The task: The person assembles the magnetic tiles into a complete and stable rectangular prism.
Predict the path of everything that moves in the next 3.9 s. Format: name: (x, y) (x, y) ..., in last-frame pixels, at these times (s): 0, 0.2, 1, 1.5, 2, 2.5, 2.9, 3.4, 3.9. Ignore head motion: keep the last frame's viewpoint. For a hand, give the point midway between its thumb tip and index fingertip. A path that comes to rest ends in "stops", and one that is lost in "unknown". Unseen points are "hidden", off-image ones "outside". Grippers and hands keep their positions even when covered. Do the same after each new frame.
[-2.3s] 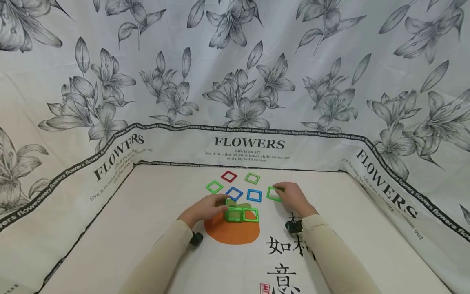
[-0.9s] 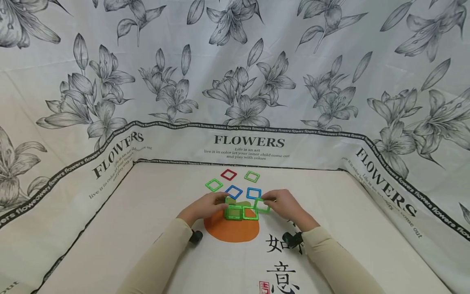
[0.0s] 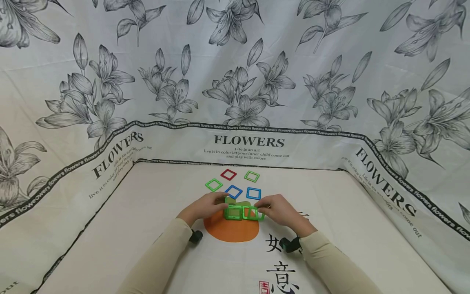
green square magnetic tile: (257, 213) (255, 215) (252, 215) (251, 215) (251, 214) (250, 215) (250, 215) (250, 218) (245, 223)
right hand: (263, 208) (262, 209) (259, 211) (258, 210) (257, 210) (257, 210) (256, 210) (255, 213) (249, 219)

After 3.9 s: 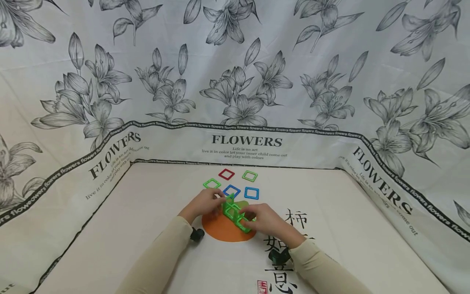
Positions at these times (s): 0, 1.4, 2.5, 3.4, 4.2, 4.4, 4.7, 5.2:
green square magnetic tile: (243, 223) hidden (225, 221) stops
left hand: (234, 200) (240, 192) stops
right hand: (248, 219) (230, 219) (249, 202) (257, 197) (261, 201) (261, 201) (261, 198) (258, 198)

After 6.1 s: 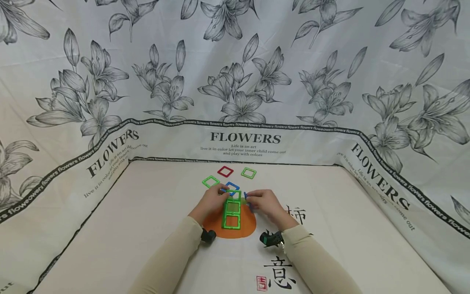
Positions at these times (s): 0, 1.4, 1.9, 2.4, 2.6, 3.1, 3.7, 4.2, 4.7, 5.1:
right hand: (253, 197) (249, 196) (248, 195) (248, 195) (248, 195) (249, 194) (254, 195) (257, 191) (256, 184) (254, 180)

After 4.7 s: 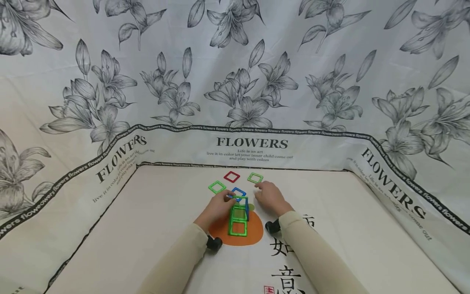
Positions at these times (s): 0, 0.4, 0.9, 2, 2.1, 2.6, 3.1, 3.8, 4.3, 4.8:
green square magnetic tile: (255, 178) (256, 178) (256, 178) (256, 189) (256, 189) (259, 191) (258, 192) (256, 200) (255, 206) (253, 213)
right hand: (263, 189) (261, 185) (260, 184) (265, 191) (265, 192) (270, 198) (266, 198) (263, 202) (262, 207) (261, 213)

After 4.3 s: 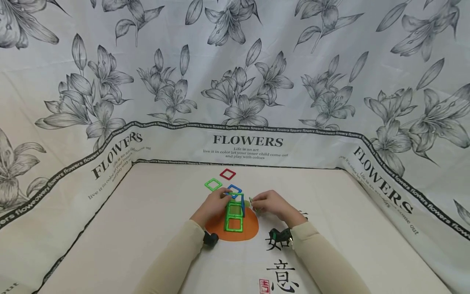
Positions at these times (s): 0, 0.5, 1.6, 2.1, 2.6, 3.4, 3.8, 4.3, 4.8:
green square magnetic tile: (251, 203) (249, 209) (246, 217) (243, 220) stops
left hand: (239, 193) (239, 192) (239, 193) (240, 193) (240, 193) (238, 191) (236, 202) (237, 220) (237, 217)
right hand: (258, 203) (257, 209) (252, 214) (249, 214) (247, 214) (252, 209) (252, 196) (243, 191) (249, 192)

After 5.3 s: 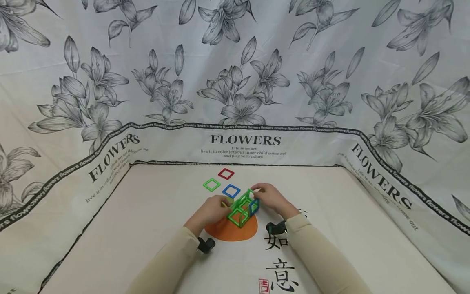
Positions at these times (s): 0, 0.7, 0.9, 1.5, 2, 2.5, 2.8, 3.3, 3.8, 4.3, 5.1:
green square magnetic tile: (233, 210) (237, 200) (238, 200) stops
left hand: (239, 208) (241, 197) (242, 195) (244, 193) (245, 193) (245, 192) (245, 193) (244, 193) (239, 192) (241, 189) (241, 188)
right hand: (259, 191) (267, 194) (268, 195) (267, 195) (267, 195) (267, 195) (267, 194) (269, 194) stops

